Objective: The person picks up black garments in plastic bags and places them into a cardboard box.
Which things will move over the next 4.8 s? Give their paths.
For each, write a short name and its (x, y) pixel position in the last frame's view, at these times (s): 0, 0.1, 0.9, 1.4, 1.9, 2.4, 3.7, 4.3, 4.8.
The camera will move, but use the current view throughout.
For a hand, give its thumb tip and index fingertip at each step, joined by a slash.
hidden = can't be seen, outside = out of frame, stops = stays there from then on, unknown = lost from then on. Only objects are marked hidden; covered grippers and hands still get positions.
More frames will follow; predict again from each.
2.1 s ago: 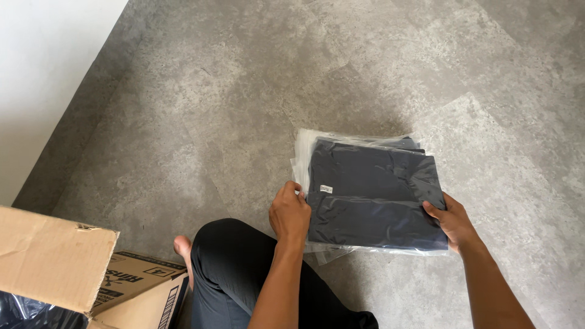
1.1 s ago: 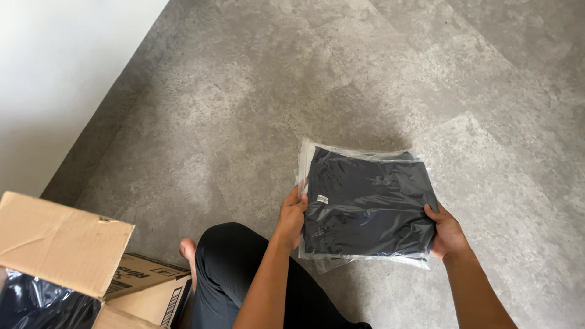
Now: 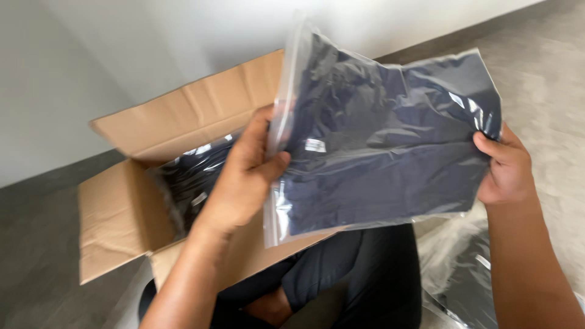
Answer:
navy garment in clear plastic bag: (384, 142) (368, 142) (246, 167) (239, 154) (250, 155) stops
left hand: (286, 158)/(294, 108) (270, 158)/(271, 117) (170, 197)/(172, 179) (197, 194)/(182, 190) (173, 151)/(176, 142) (185, 147)/(171, 132) (214, 200)/(205, 147) (218, 205)/(209, 149) (225, 200)/(213, 149)
right hand: (476, 136)/(470, 111) (459, 128)/(452, 96) (286, 134)/(277, 100) (282, 142)/(277, 129) (278, 113)/(274, 113) (270, 115)/(261, 98) (258, 130)/(244, 107) (271, 144)/(262, 134) (274, 146)/(267, 136)

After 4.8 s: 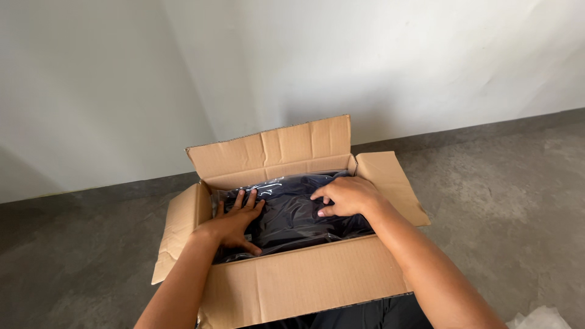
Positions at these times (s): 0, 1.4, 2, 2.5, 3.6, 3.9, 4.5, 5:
navy garment in clear plastic bag: (291, 215) (272, 208) (272, 208) (272, 208) (272, 208) (272, 208) (272, 208) hidden
black garment in clear plastic bag: hidden outside outside outside outside outside (552, 259) (327, 196)
left hand: (263, 258)/(263, 202) outside outside outside outside outside (453, 200)/(477, 173) (226, 196)/(236, 172)
right hand: (323, 213)/(317, 201) outside outside outside outside outside outside (406, 186)/(399, 150)

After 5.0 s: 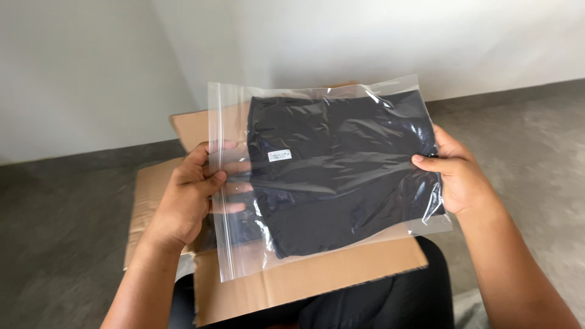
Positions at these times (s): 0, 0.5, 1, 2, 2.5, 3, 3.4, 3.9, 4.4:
black garment in clear plastic bag: (334, 172) (301, 178) (290, 188) (288, 196) (287, 192) (285, 196) (286, 191) (289, 189) (274, 175)
left hand: (225, 173)/(235, 146) (200, 189)/(221, 170) (205, 201)/(217, 182) (234, 226)/(248, 175) (254, 211)/(262, 177) (256, 210)/(267, 192) (254, 183)/(259, 175) (255, 194)/(274, 195) (353, 196)/(362, 184)
right hand: (414, 161)/(407, 124) (352, 155)/(332, 136) (338, 176)/(325, 161) (331, 212)/(306, 165) (321, 200)/(304, 173) (324, 205)/(306, 193) (318, 188)/(305, 177) (323, 175)/(309, 162) (446, 202)/(436, 192)

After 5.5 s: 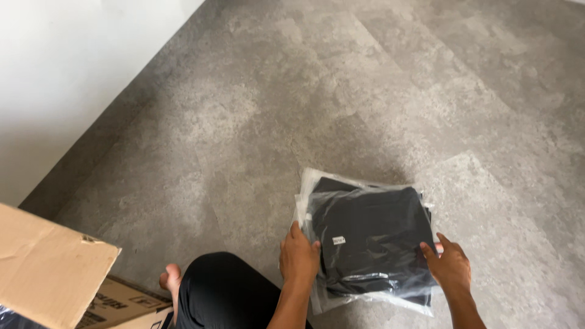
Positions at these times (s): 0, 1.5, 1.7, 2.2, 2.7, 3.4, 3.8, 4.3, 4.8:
black garment in clear plastic bag: (370, 241) (374, 248) (377, 247) (354, 228) (184, 243) outside outside outside outside
left hand: (316, 242)/(295, 224) (309, 235)/(318, 227) (312, 232)/(323, 224) (272, 235)/(283, 211) outside unknown
right hand: (424, 243)/(439, 234) (430, 253)/(430, 237) (436, 251)/(435, 232) (414, 219)/(414, 195) (259, 207)/(250, 168) outside outside outside outside

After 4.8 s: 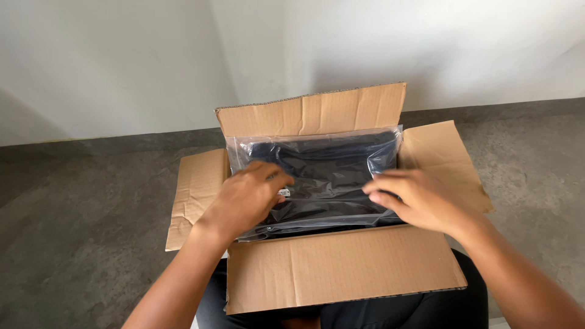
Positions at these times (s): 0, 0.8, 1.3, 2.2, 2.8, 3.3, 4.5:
black garment in clear plastic bag: (318, 185) (319, 197) (310, 190) (274, 168) stops
left hand: (281, 199)/(286, 183) (276, 227)/(293, 179) (280, 233)/(291, 180) (518, 317)/(540, 275) outside/(519, 312) outside outside
right hand: (374, 194)/(371, 198) (359, 216)/(334, 179) (359, 217)/(335, 180) (512, 287)/(517, 274) outside outside outside

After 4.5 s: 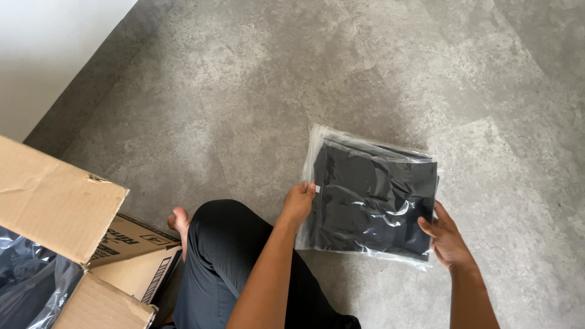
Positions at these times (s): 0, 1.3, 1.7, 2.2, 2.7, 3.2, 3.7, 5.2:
black garment in clear plastic bag: (373, 201) (86, 270) hidden hidden outside outside outside outside
left hand: (314, 183)/(312, 182) outside outside outside outside outside outside outside
right hand: (418, 217)/(423, 195) (309, 133)/(298, 94) outside outside outside outside outside outside

